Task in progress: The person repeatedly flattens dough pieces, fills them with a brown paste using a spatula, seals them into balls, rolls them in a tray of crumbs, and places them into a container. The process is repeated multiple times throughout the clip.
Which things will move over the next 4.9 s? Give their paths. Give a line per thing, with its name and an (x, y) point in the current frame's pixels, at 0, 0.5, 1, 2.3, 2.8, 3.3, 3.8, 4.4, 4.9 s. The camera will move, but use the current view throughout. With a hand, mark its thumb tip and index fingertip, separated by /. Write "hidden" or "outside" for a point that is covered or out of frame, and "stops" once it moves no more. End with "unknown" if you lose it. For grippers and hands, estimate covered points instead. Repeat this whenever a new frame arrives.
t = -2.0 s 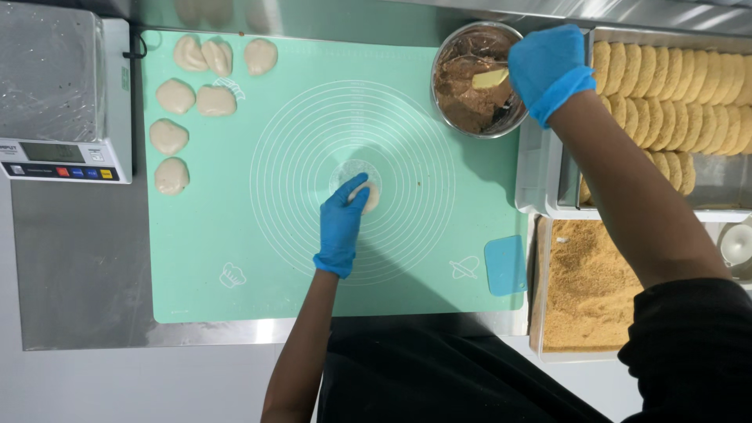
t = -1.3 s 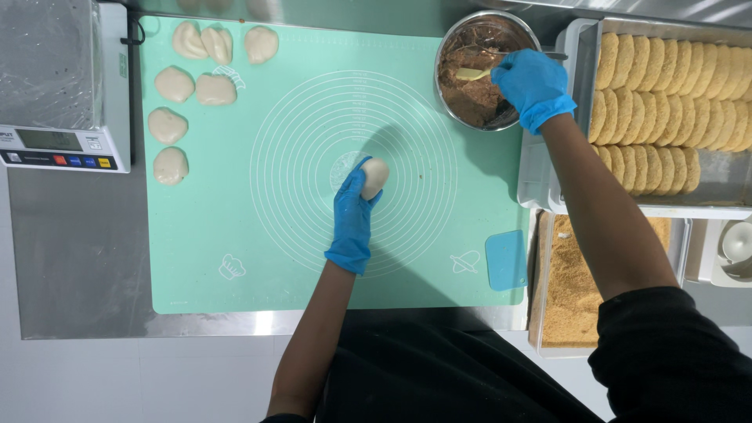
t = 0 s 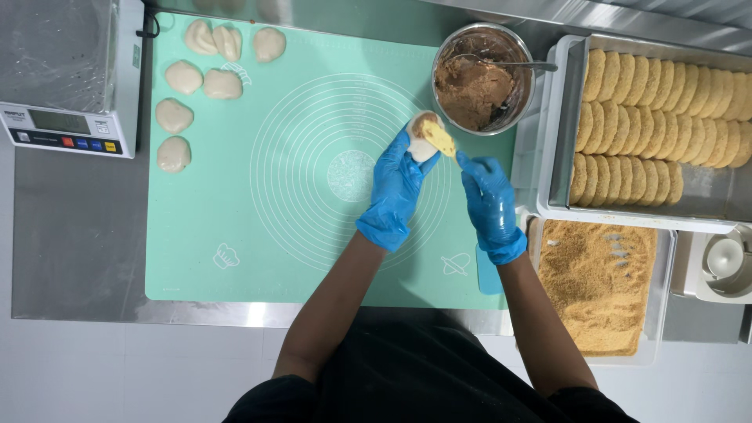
yellow spatula: (455, 154) (496, 112) (501, 108) stops
dough piece: (423, 136) (405, 140) (408, 161) (395, 178) (397, 193) (388, 210) (382, 231) (385, 220) (382, 222)
left hand: (401, 137)/(418, 123) (397, 139)/(404, 119) (399, 158)/(410, 137) (378, 177)/(391, 158) (386, 187)/(391, 168) (376, 208)/(380, 195) (378, 237)/(377, 221) (370, 217)/(362, 208) (376, 231)/(380, 213)
right hand: (466, 174)/(460, 155) (508, 126)/(511, 104) (434, 153)/(425, 144) (413, 209)/(406, 168) (422, 216)/(423, 197) (395, 229)/(397, 209) (390, 238)/(389, 224) (397, 224)/(403, 219) (391, 233)/(390, 212)

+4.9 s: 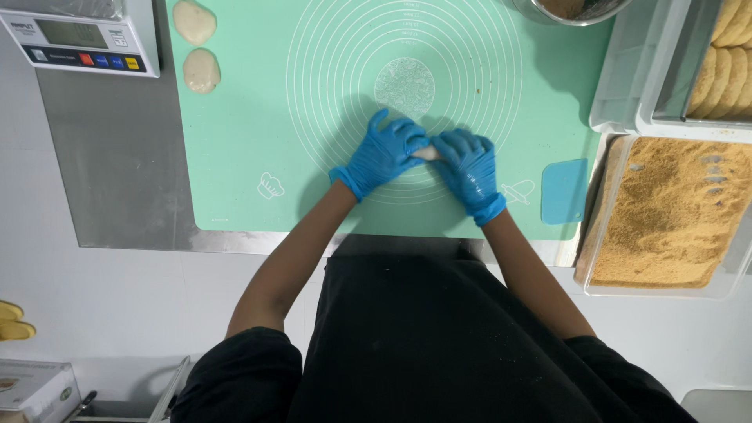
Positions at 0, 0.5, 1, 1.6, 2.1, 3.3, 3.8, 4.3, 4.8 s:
dough piece: (427, 152) (436, 137) (438, 121) (457, 174) (474, 196) (484, 196) (486, 204) (487, 211) (491, 214)
left hand: (420, 162)/(425, 140) (423, 149)/(430, 126) (441, 133)/(447, 104) (451, 168)/(464, 159) (483, 194)/(487, 179) (485, 176)/(502, 141) (481, 176)/(514, 191) (487, 178)/(513, 196) (490, 208)/(511, 183)
right hand: (437, 164)/(437, 139) (446, 149)/(447, 126) (444, 134)/(452, 110) (473, 178)/(474, 162) (493, 197)/(500, 192) (471, 208)/(483, 171) (464, 216)/(477, 188) (465, 234)/(483, 198) (493, 236)/(501, 198)

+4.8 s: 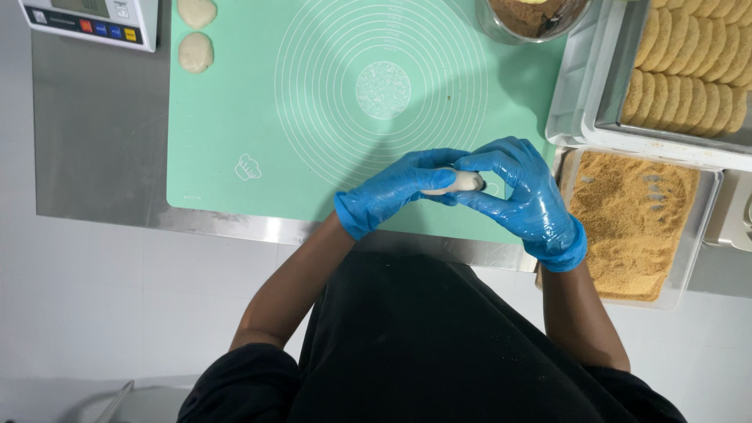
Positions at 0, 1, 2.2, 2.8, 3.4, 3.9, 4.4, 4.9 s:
dough piece: (456, 182) (468, 164) (462, 172) (443, 166) (430, 162) (468, 172) (594, 227) (610, 241)
left hand: (454, 172)/(475, 162) (471, 177)/(474, 149) (459, 168)/(473, 151) (430, 195)/(444, 159) (425, 182)/(427, 134) (449, 169)/(457, 158) (577, 216)/(584, 213) (582, 240)/(597, 234)
right hand: (457, 202)/(464, 164) (477, 185)/(500, 150) (489, 172)/(485, 151) (501, 178)/(501, 164) (448, 174)/(457, 138) (484, 181)/(481, 164) (618, 238)/(614, 226) (612, 252)/(623, 245)

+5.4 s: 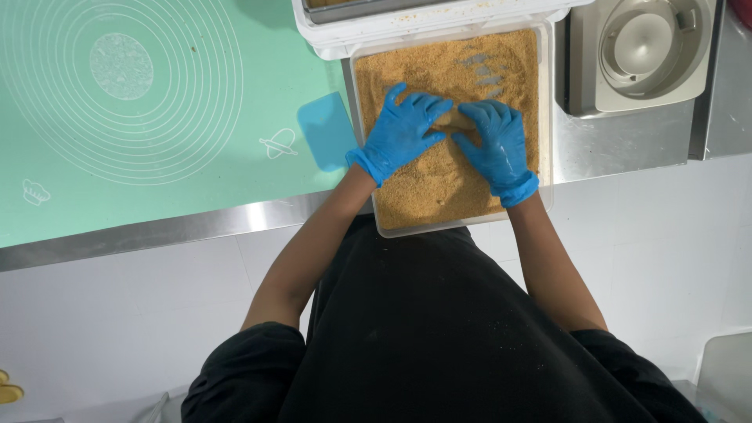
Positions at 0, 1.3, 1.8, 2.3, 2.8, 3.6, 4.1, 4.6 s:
dough piece: (452, 121) (437, 130) (426, 131) (431, 134) (487, 85) outside outside outside
left hand: (446, 134)/(450, 105) (437, 148)/(420, 101) (408, 145)/(405, 117) (422, 136)/(428, 119) (484, 78)/(489, 70) outside (257, 25)/outside (3, 114)/(2, 119)
right hand: (458, 135)/(464, 111) (471, 147)/(480, 119) (439, 136)/(437, 117) (452, 134)/(447, 111) (498, 103)/(495, 86) outside outside (389, 30)/outside

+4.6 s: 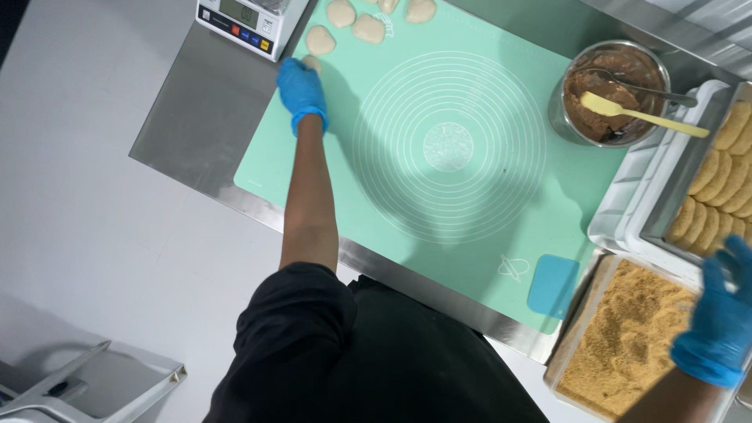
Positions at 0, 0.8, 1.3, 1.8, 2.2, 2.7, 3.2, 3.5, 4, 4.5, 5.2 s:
yellow spatula: (642, 115) (642, 115) (642, 115) (636, 117) (617, 89) (609, 102) (611, 106) (603, 110) (605, 105) (554, 157) (637, 108)
dough piece: (310, 63) (503, 139) (485, 127) (460, 136) (457, 134) (452, 134) (466, 130) (468, 130) (479, 124) (521, 101) (535, 107)
left hand: (306, 70)/(300, 70) (496, 175)/(504, 161) (460, 146)/(500, 140) (440, 155)/(457, 150) (441, 152)/(453, 148) (431, 158)/(441, 154) (443, 152)/(454, 151) (444, 152)/(456, 151) (454, 152)/(466, 146) (493, 137)/(511, 127) (513, 148)/(528, 132)
right hand: (709, 271)/(729, 256) (534, 169)/(537, 159) (508, 171)/(514, 151) (649, 115)/(646, 109) (634, 96)/(637, 92) (610, 104)/(612, 101) (613, 106)/(613, 102) (620, 100)/(620, 102) (608, 105)/(608, 99) (557, 169)/(559, 144) (576, 142)/(574, 129)

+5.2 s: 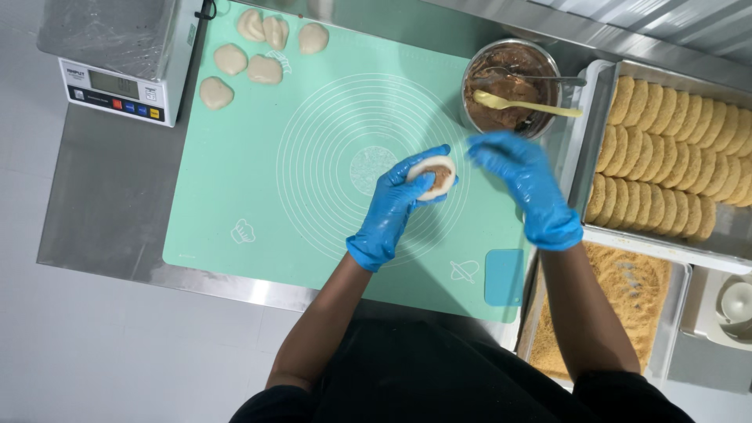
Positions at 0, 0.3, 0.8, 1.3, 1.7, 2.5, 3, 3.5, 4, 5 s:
dough piece: (432, 177) (437, 190) (443, 204) (433, 183) (434, 186) (436, 199) (423, 211) (421, 213) (413, 210) (417, 203)
left hand: (428, 177)/(438, 154) (428, 194)/(439, 171) (436, 209)/(447, 189) (431, 184)/(429, 162) (421, 184)/(430, 166) (420, 196)/(429, 184) (423, 217)/(423, 201) (409, 219)/(410, 212) (403, 209)/(409, 198) (406, 212)/(415, 193)
right hand: (483, 156)/(478, 142) (466, 179)/(459, 170) (462, 197)/(449, 195) (452, 211)/(451, 175) (443, 218)/(452, 170) (445, 216)/(449, 194) (428, 219)/(430, 206) (429, 225)/(430, 215) (430, 215)/(424, 202) (424, 208)/(422, 189)

